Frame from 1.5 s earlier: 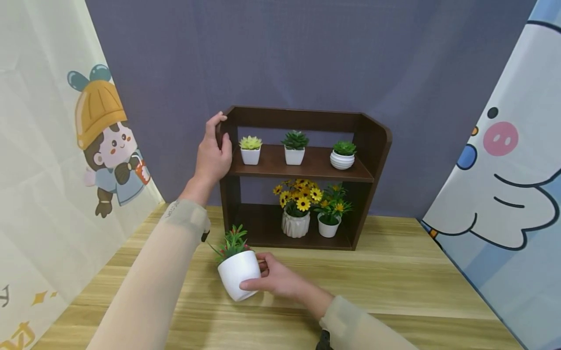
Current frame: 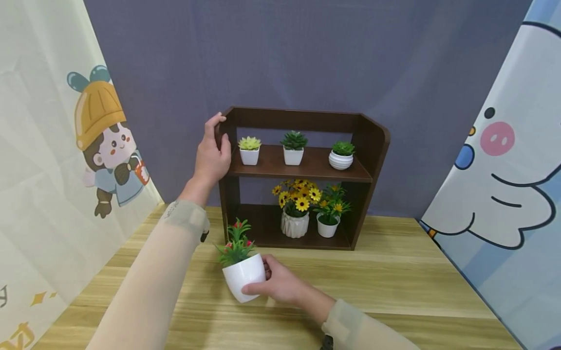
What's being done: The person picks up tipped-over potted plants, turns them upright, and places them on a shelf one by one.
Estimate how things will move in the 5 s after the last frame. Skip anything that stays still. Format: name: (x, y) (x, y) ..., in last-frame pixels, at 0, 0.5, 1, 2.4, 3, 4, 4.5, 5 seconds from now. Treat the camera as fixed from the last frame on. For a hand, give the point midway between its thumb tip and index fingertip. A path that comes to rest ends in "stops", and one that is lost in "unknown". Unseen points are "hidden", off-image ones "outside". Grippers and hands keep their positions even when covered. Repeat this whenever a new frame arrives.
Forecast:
white pot with pink flowers: (243, 269) (248, 267) (253, 264) (256, 262) (255, 263) (254, 263) (252, 264) (254, 251)
right hand: (250, 278) (256, 275) (261, 273) (264, 273) (266, 272) (263, 269) (261, 269) (260, 258)

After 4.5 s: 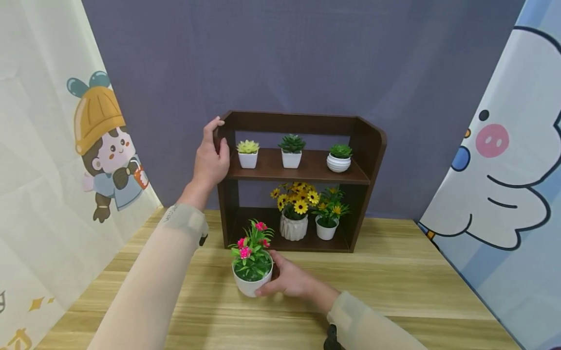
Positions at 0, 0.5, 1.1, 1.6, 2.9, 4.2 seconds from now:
white pot with pink flowers: (252, 266) (253, 253) (250, 238) (251, 226) (252, 218) (252, 219)
right hand: (260, 272) (259, 260) (255, 244) (256, 233) (255, 225) (264, 236)

